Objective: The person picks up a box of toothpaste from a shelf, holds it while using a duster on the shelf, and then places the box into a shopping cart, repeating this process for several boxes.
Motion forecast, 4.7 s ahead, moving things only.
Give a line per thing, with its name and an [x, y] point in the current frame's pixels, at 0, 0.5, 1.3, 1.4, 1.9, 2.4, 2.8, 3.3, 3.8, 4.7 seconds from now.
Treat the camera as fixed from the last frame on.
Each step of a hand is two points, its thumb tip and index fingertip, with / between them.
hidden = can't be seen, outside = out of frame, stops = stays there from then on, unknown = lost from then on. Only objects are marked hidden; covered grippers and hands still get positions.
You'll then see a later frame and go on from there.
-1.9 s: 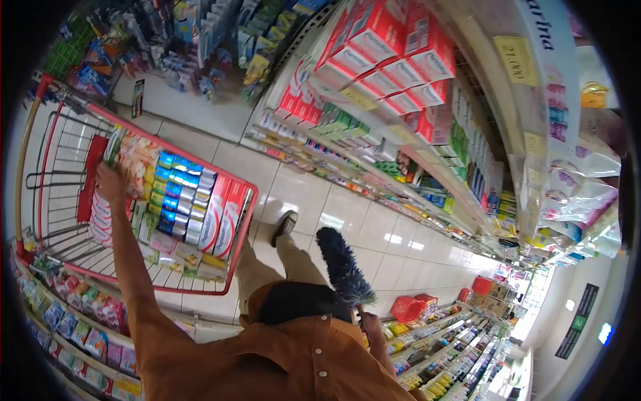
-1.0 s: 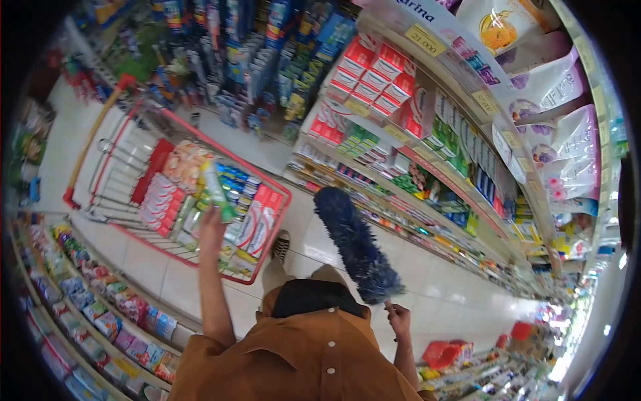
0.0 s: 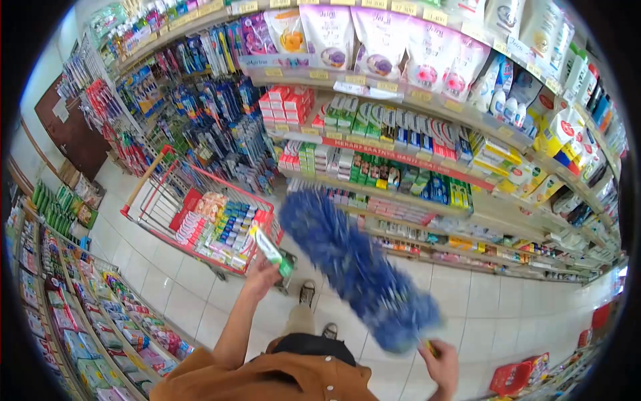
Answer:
blue feather duster: [359, 269] [260, 197] [267, 188] [272, 170] [282, 168] [269, 200] [276, 155] [281, 175] [290, 200] [285, 175]
green and white toothpaste box: [270, 251] [264, 251] [224, 186] [225, 173] [231, 166] [220, 142] [222, 155] [232, 163] [223, 146] [216, 168]
left hand: [278, 264]/[275, 248] [272, 267]/[266, 253] [220, 172]/[228, 169] [220, 170]/[228, 167] [223, 168]/[229, 168] [211, 162]/[219, 158] [215, 157]/[225, 159] [225, 155]/[233, 158] [219, 153]/[226, 152] [217, 170]/[215, 171]
right hand: [412, 337]/[414, 335] [323, 278]/[322, 274] [323, 234]/[325, 237] [317, 226]/[321, 230] [317, 216]/[322, 219] [326, 232]/[329, 237] [311, 211]/[315, 215] [325, 224]/[326, 230] [341, 242]/[343, 245] [324, 218]/[329, 224]

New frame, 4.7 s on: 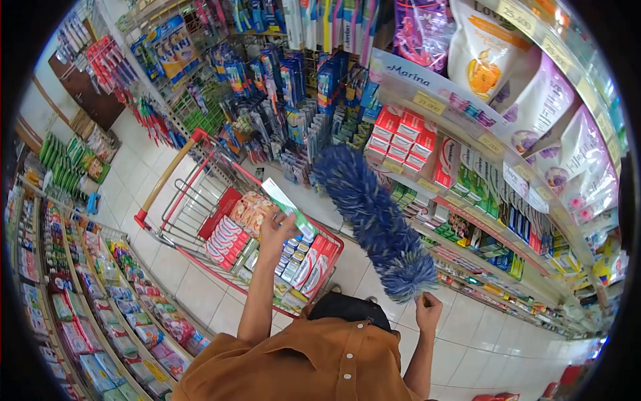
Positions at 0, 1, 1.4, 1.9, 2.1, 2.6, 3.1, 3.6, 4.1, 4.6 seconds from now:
blue feather duster: [376, 223] [389, 272] [394, 281] [396, 286] [401, 287] [409, 296] [411, 295] [412, 291] [400, 290] [401, 299]
green and white toothpaste box: [288, 209] [330, 209] [342, 217] [370, 205] [384, 197] hidden hidden hidden hidden hidden
left hand: [293, 218]/[284, 208] [335, 218]/[335, 206] [341, 216]/[347, 217] [366, 205]/[367, 203] [385, 192]/[382, 190] [399, 176]/[395, 171] [392, 176]/[385, 174] [386, 190]/[384, 190] [270, 256]/[266, 254] [253, 255]/[245, 250]
right hand: [416, 296]/[418, 300] [421, 333]/[420, 336] [419, 338]/[418, 342] [414, 341]/[413, 347] [415, 342]/[412, 348] [409, 351]/[403, 357] [410, 349]/[403, 356] [416, 339]/[410, 349] [415, 330]/[413, 344] [415, 340]/[414, 348]

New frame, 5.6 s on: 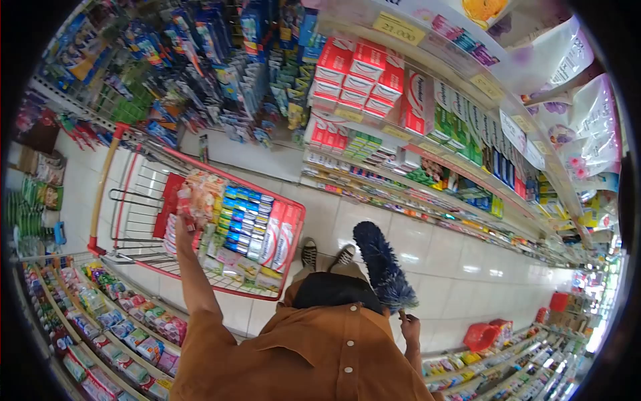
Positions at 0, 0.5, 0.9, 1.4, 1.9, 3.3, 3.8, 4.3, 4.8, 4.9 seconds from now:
blue feather duster: [384, 266] [337, 224] [315, 207] [305, 221] [308, 222] [333, 186] [330, 196] [343, 200] [331, 225] [336, 227]
red and white toothpaste box: [185, 206] [235, 192] [245, 218] [244, 202] [238, 148] [255, 192] [275, 206] [258, 193] [219, 176] [230, 178]
left hand: [183, 214]/[188, 216] [224, 203]/[231, 197] [233, 208]/[244, 199] [227, 211]/[235, 199] [226, 199]/[238, 191] [244, 189]/[260, 190] [265, 201]/[270, 190] [267, 211]/[253, 189] [226, 181]/[235, 177] [225, 180]/[237, 176]
right hand: [401, 311]/[402, 319] [399, 285]/[400, 293] [392, 270]/[395, 277] [394, 272]/[396, 277] [397, 278]/[399, 282] [399, 270]/[399, 278] [396, 273]/[393, 278] [415, 272]/[417, 273] [410, 282]/[413, 290] [408, 284]/[412, 291]

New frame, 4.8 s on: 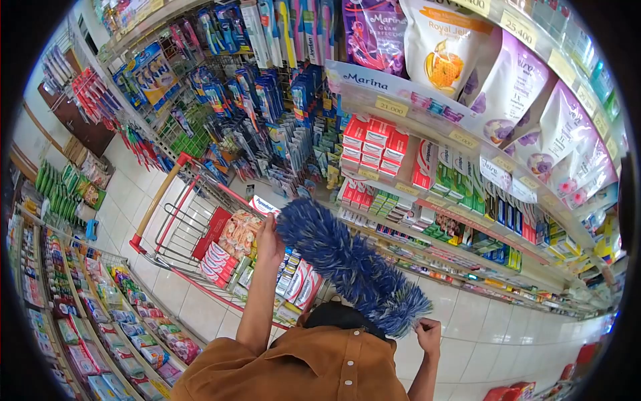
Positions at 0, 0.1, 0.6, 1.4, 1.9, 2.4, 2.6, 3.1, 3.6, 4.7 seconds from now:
blue feather duster: [351, 267] [355, 268] [396, 295] [402, 341] [404, 332] [394, 312] [394, 307] [395, 317] [381, 282] [344, 243]
red and white toothpaste box: [265, 209] [273, 213] [323, 209] hidden hidden hidden hidden hidden hidden hidden
red and white toothpaste box: [224, 254] [224, 254] [224, 254] [224, 254] [224, 254] [224, 254] [221, 253] [227, 247] [247, 238] [279, 244]
left hand: [269, 214]/[277, 213] [269, 214]/[279, 213] [326, 218]/[326, 212] [369, 189]/[365, 180] [359, 193]/[356, 187] [240, 255]/[232, 254] [237, 258]/[225, 260] [240, 248]/[233, 251] [237, 241]/[244, 242] [266, 235]/[273, 229]
right hand: [416, 323]/[419, 330] [415, 324]/[418, 331] [428, 351]/[429, 356] [398, 388]/[393, 394] [401, 377]/[395, 387] [407, 349]/[406, 360] [412, 343]/[413, 353] [413, 356]/[413, 365] [414, 341]/[413, 351] [411, 308]/[415, 315]

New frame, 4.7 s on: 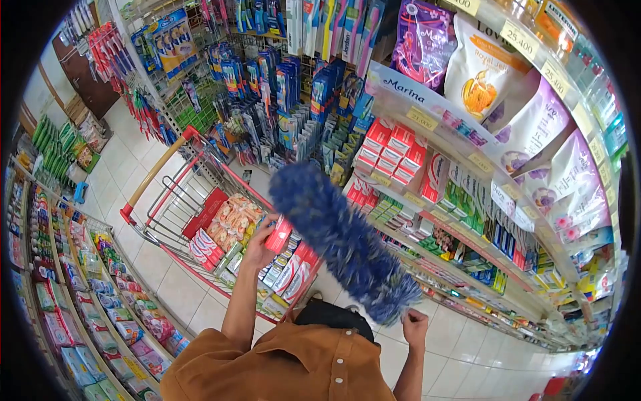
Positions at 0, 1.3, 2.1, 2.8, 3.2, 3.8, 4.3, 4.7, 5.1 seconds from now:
blue feather duster: [345, 243] [339, 263] [354, 244] [347, 265] [360, 223] [365, 237] [354, 243] [374, 247] [380, 287]
red and white toothpaste box: [279, 235] [295, 186] [294, 230] [277, 182] [304, 223] [284, 208] [269, 193] [283, 197] [311, 216]
left hand: [270, 224]/[279, 219] [273, 207]/[286, 203] [287, 212]/[297, 208] [269, 193]/[285, 193] [300, 223]/[302, 211] [285, 217]/[278, 205] [269, 197]/[276, 195] [275, 198]/[284, 192] [311, 220]/[313, 212]
right hand: [402, 314]/[404, 322] [405, 322]/[406, 329] [409, 316]/[408, 324] [408, 329]/[407, 335] [402, 313]/[402, 319] [409, 315]/[412, 320] [405, 321]/[404, 325] [412, 325]/[410, 329] [415, 344]/[415, 348]

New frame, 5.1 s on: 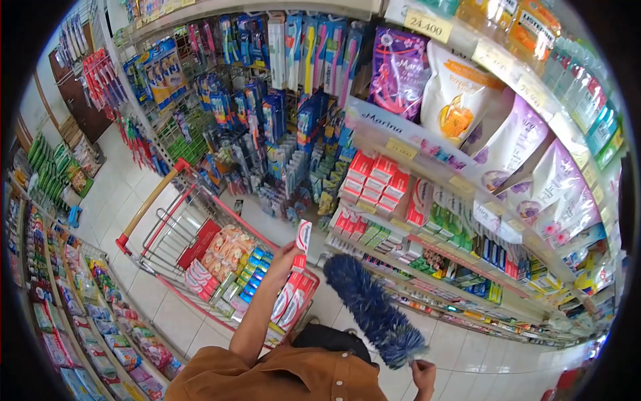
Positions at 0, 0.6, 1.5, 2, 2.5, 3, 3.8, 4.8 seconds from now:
blue feather duster: [374, 310] [387, 342] [388, 336] [380, 329] [381, 332] [383, 325] [371, 303] [346, 266]
red and white toothpaste box: [301, 246] [346, 219] hidden hidden hidden hidden hidden hidden
red and white toothpaste box: [205, 275] [205, 275] [205, 275] [205, 275] [205, 275] [212, 262] [226, 259] [275, 250]
left hand: [301, 250]/[303, 242] [350, 218]/[346, 214] [351, 218]/[347, 213] [345, 218]/[342, 215] [219, 266]/[211, 266] [219, 274]/[208, 275] [224, 260]/[223, 264] [262, 254]/[270, 249]
right hand: [413, 362]/[413, 365] [397, 390]/[395, 394] [394, 376]/[391, 378] [397, 376]/[394, 377] [396, 369]/[393, 370] [403, 374]/[398, 375] [397, 358]/[393, 366] [396, 334]/[396, 342]

